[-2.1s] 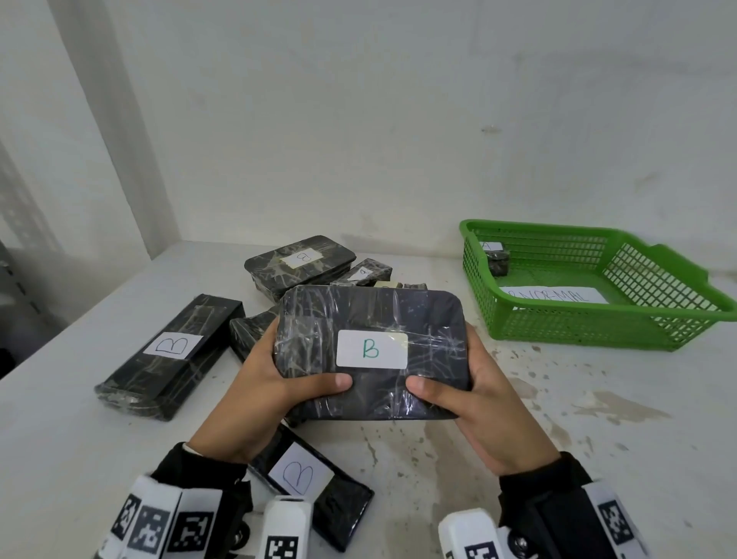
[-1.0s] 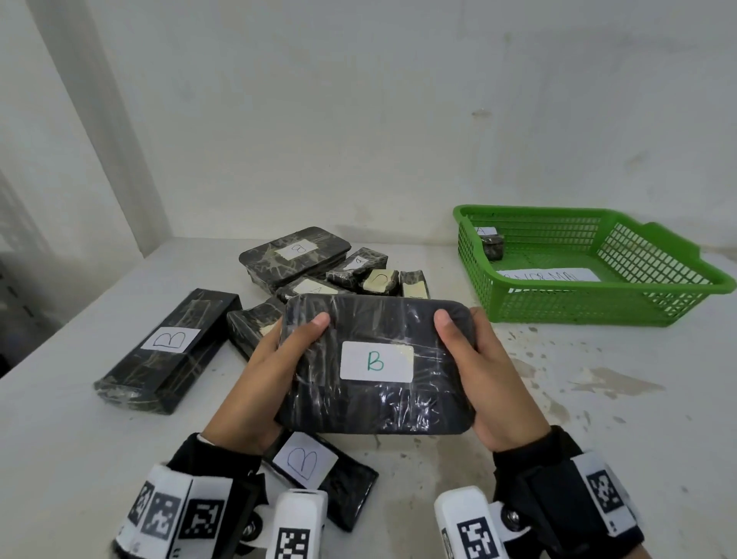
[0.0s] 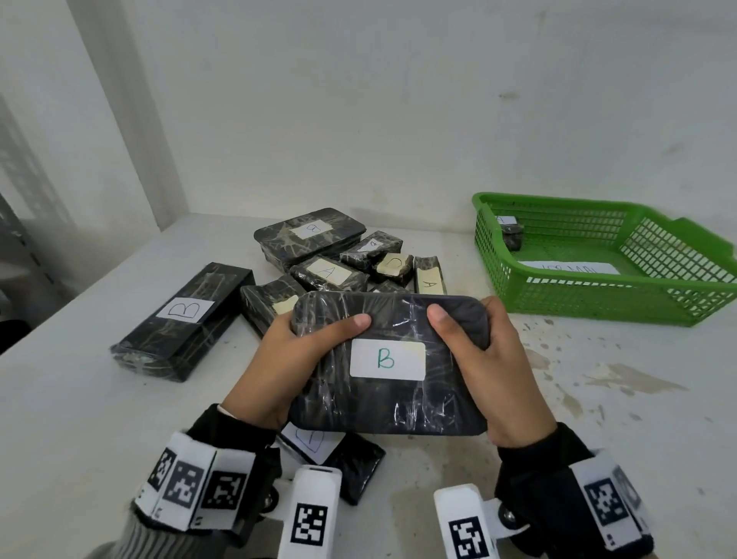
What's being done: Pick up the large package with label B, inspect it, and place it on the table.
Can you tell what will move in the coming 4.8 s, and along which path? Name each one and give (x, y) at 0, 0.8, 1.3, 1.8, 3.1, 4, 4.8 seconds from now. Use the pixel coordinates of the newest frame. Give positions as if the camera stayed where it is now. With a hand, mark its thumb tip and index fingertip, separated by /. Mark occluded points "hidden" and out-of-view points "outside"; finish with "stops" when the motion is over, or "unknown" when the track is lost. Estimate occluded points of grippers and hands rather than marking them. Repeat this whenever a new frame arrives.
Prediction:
large black wrapped package with green B label: (389, 363) (395, 355) (414, 315) (388, 299) (402, 321) (401, 337) (403, 332)
left hand: (367, 324)/(360, 314) (357, 297)/(361, 299) (312, 261)/(358, 263) (312, 271)/(309, 268) (357, 320)/(359, 295) (354, 324)/(352, 310) (349, 299)/(352, 307)
right hand: (437, 312)/(446, 312) (440, 315)/(455, 307) (460, 307)/(499, 276) (504, 302)/(423, 287) (464, 322)/(447, 302) (428, 343)/(444, 321) (471, 312)/(460, 311)

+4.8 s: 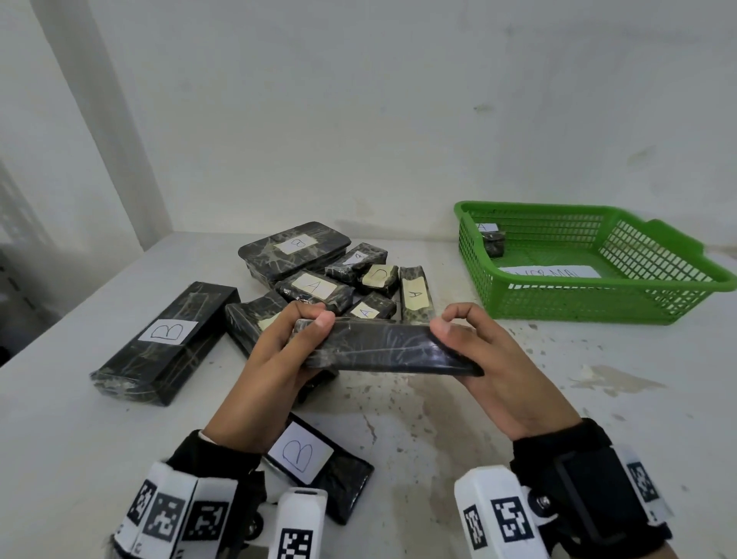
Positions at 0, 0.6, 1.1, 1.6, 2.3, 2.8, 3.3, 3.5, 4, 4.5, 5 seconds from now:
large black wrapped package with green B label: (386, 347) (382, 336) (384, 345) (394, 328) (376, 305) (374, 307) (376, 316) (386, 325) (378, 357) (382, 359) (390, 367)
left hand: (331, 316)/(335, 323) (339, 338)/(332, 315) (342, 358)/(331, 319) (329, 301)/(300, 268) (335, 346)/(331, 301) (325, 333)/(325, 297) (308, 310)/(334, 305) (318, 317)/(337, 308) (313, 309)/(338, 317) (328, 320)/(345, 316) (343, 332)/(349, 317)
right hand: (449, 326)/(441, 323) (457, 316)/(444, 312) (417, 361)/(427, 325) (420, 362)/(447, 307) (440, 320)/(426, 299) (446, 316)/(427, 291) (446, 309)/(429, 293) (461, 302)/(432, 289) (448, 300)/(423, 300) (449, 305)/(426, 307) (434, 318)/(428, 319)

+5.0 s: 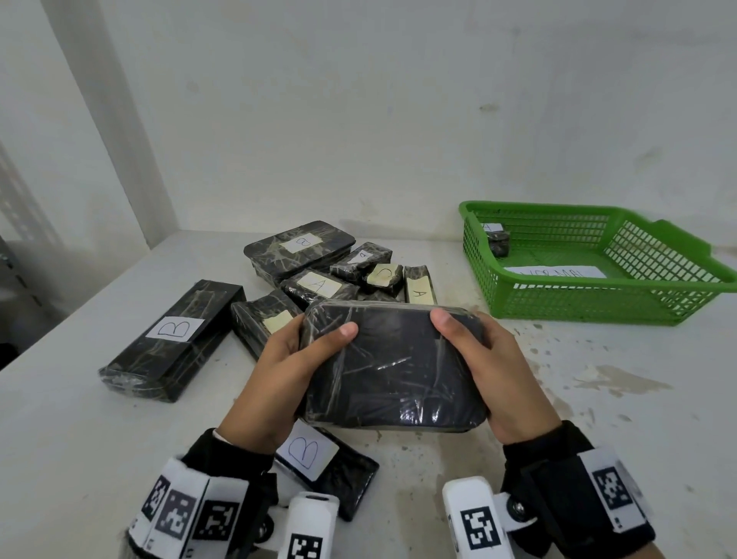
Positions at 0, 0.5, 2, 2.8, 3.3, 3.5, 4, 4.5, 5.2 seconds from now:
large black wrapped package with green B label: (395, 365) (403, 364) (383, 323) (394, 326) (387, 329) stops
left hand: (349, 330)/(355, 316) (370, 357)/(361, 317) (355, 346)/(336, 286) (339, 324)/(342, 294) (343, 326)/(332, 315) (347, 330)/(333, 316) (345, 331)/(335, 312) (345, 333)/(334, 315) (341, 326)/(330, 305)
right hand: (439, 317)/(433, 318) (435, 327)/(440, 316) (453, 303)/(439, 284) (484, 302)/(444, 307) (442, 311)/(432, 314) (440, 322)/(429, 308) (441, 323)/(443, 316) (437, 320)/(436, 313) (472, 312)/(443, 317)

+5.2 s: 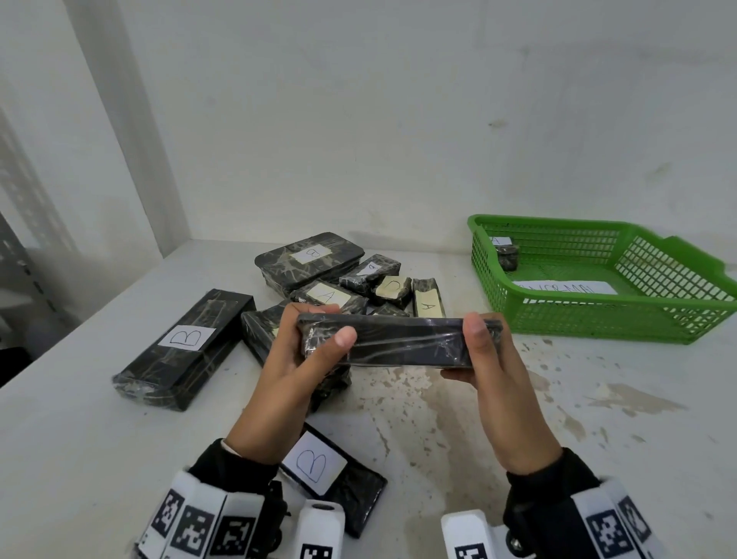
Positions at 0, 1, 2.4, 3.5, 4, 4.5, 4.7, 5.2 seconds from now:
large black wrapped package with green B label: (398, 340) (403, 307) (406, 353) (433, 314) (393, 308) (415, 320) (402, 328) (401, 338)
left hand: (353, 339)/(340, 317) (333, 308)/(343, 297) (384, 360)/(378, 333) (385, 397)/(363, 287) (343, 324)/(353, 318) (387, 372)/(348, 266) (391, 359)/(370, 280) (381, 347)/(381, 325)
right hand: (484, 329)/(453, 332) (523, 306)/(453, 287) (436, 346)/(445, 336) (496, 323)/(480, 311) (428, 352)/(424, 319) (466, 321)/(463, 299) (463, 322)/(441, 314) (433, 336)/(425, 314)

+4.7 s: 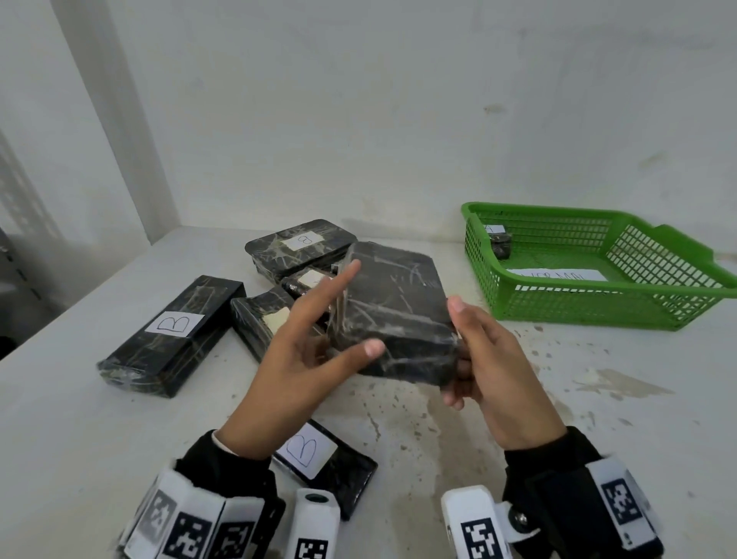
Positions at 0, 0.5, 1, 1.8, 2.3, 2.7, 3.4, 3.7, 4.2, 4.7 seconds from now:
large black wrapped package with green B label: (394, 312) (391, 321) (393, 326) (391, 327) (387, 321) (392, 325) (389, 320) (363, 280) (392, 296) (507, 324)
left hand: (382, 342)/(361, 264) (372, 331)/(372, 309) (364, 325)/(366, 309) (379, 351)/(368, 314) (369, 343)/(367, 316) (373, 344)/(372, 319) (355, 322)/(357, 294) (315, 302)/(315, 264) (295, 287)/(333, 289) (351, 329)/(372, 342)
right hand: (455, 306)/(433, 299) (425, 320)/(417, 298) (451, 311)/(420, 305) (420, 334)/(418, 314) (403, 355)/(413, 318) (414, 338)/(417, 319) (406, 357)/(415, 282) (428, 334)/(452, 282) (464, 301)/(447, 288) (573, 317)/(579, 311)

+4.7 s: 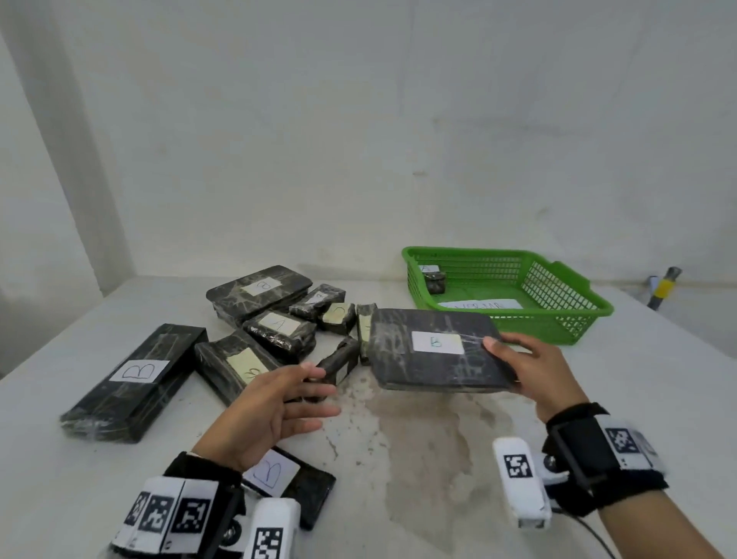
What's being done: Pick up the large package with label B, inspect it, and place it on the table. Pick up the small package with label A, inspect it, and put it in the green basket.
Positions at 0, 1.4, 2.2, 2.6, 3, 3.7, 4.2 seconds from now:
large black wrapped package with green B label: (440, 349) (485, 364) stops
small black wrapped package with blue A label: (339, 363) (339, 368) (336, 358) (329, 343) (333, 351) stops
left hand: (309, 362)/(327, 373) (335, 369)/(347, 370) (304, 353)/(325, 355) (316, 334)/(328, 325) (314, 335)/(332, 336) (319, 346)/(331, 346) (327, 342)/(328, 343)
right hand: (485, 339)/(491, 335) (381, 358)/(387, 347) (361, 346)/(356, 335) (361, 345)/(359, 335) (371, 341)/(358, 340) (364, 338)/(358, 351) (359, 352)/(354, 351)

